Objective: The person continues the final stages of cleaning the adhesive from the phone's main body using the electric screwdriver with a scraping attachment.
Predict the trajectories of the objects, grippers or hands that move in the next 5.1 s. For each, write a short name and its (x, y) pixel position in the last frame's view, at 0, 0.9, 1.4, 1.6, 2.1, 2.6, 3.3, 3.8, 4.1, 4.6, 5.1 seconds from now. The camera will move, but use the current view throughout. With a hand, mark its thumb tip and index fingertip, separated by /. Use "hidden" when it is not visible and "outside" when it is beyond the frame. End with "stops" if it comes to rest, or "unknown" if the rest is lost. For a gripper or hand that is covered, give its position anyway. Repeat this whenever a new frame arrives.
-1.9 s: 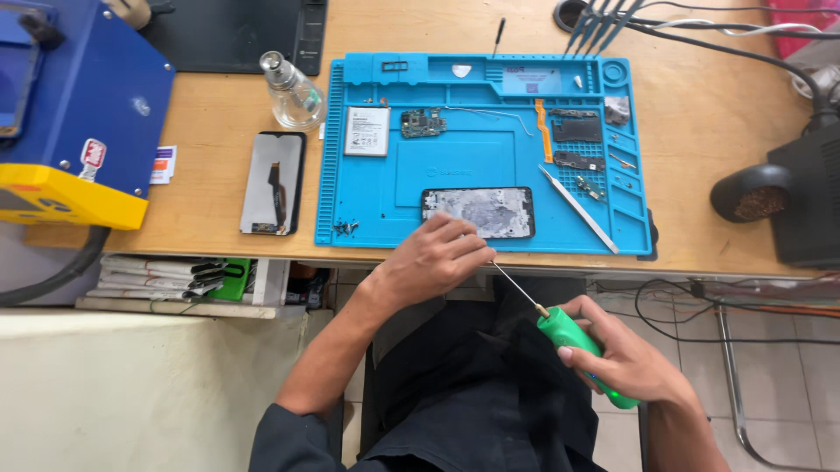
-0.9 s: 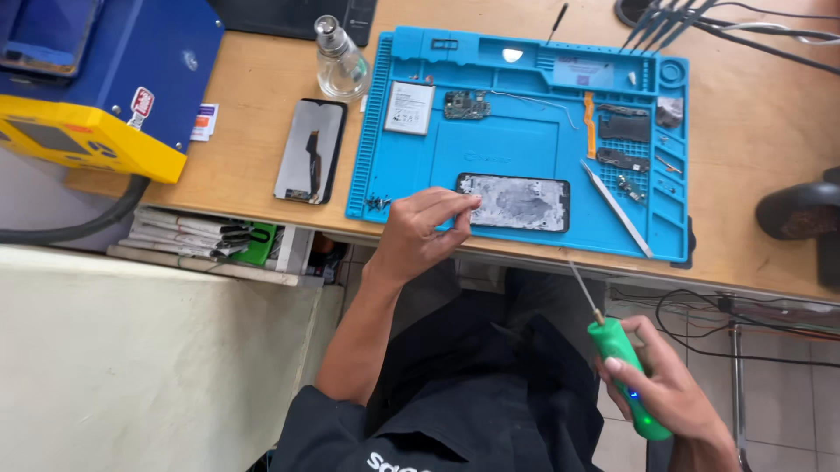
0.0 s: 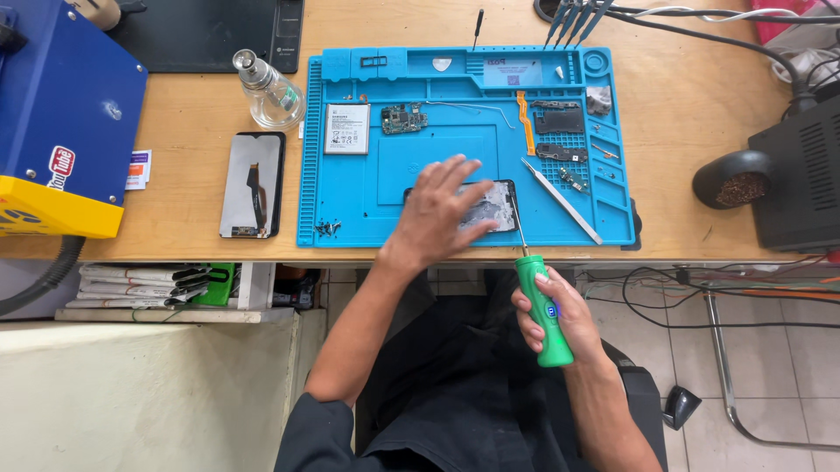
green electric screwdriver: (541, 302) (532, 301) (526, 305) (530, 305) (535, 309) (516, 308) (533, 308) (511, 301) (507, 298) (526, 303) (519, 299)
left hand: (492, 216)/(489, 181) (502, 233)/(504, 202) (503, 232)/(505, 202) (504, 237)/(505, 207) (503, 238)/(506, 206) (503, 237)/(506, 204) (503, 237)/(507, 203) (505, 236)/(511, 201) stops
right hand: (539, 276)/(523, 271) (530, 278)/(520, 274) (526, 283)/(515, 276) (529, 284)/(518, 278) (532, 287)/(520, 280) (514, 290)/(511, 279) (527, 287)/(521, 279) (505, 282)/(510, 272) (500, 279)/(510, 269) (520, 276)/(515, 269) (513, 275)/(513, 267)

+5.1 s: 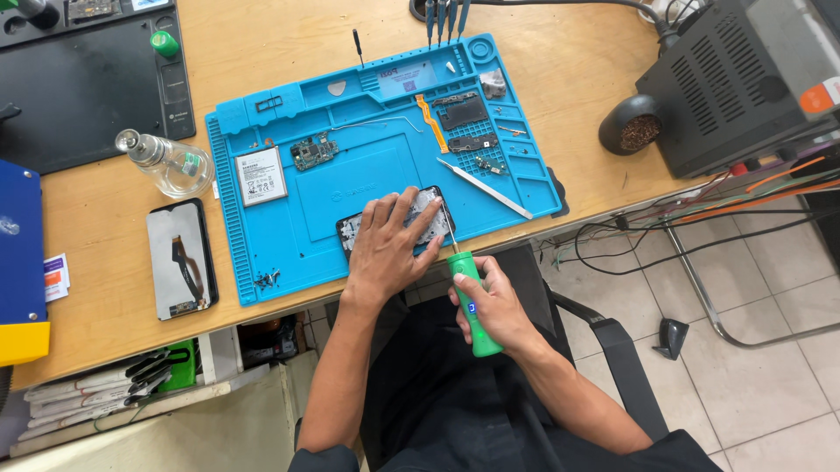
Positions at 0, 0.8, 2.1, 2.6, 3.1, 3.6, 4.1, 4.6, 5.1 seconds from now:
green electric screwdriver: (470, 296) (466, 298) (477, 289) (474, 289) (487, 312) (427, 324) (413, 321) (420, 317) (428, 320)
silver tweezers: (486, 189) (486, 189) (486, 189) (486, 189) (486, 189) (486, 189) (475, 180) (475, 248) (495, 254)
left hand: (439, 239)/(438, 203) (439, 239)/(435, 204) (440, 240)/(434, 205) (441, 240)/(434, 206) (436, 236)/(421, 198) (438, 314)/(422, 275) (431, 320)/(416, 284) (441, 327)/(424, 285) (450, 330)/(431, 288)
right hand: (456, 275)/(457, 266) (454, 280)/(455, 269) (464, 282)/(474, 265) (460, 285)/(471, 270) (478, 301)/(471, 284) (454, 339)/(446, 288) (484, 195)/(480, 177) (480, 256)/(474, 241) (496, 265)/(494, 248)

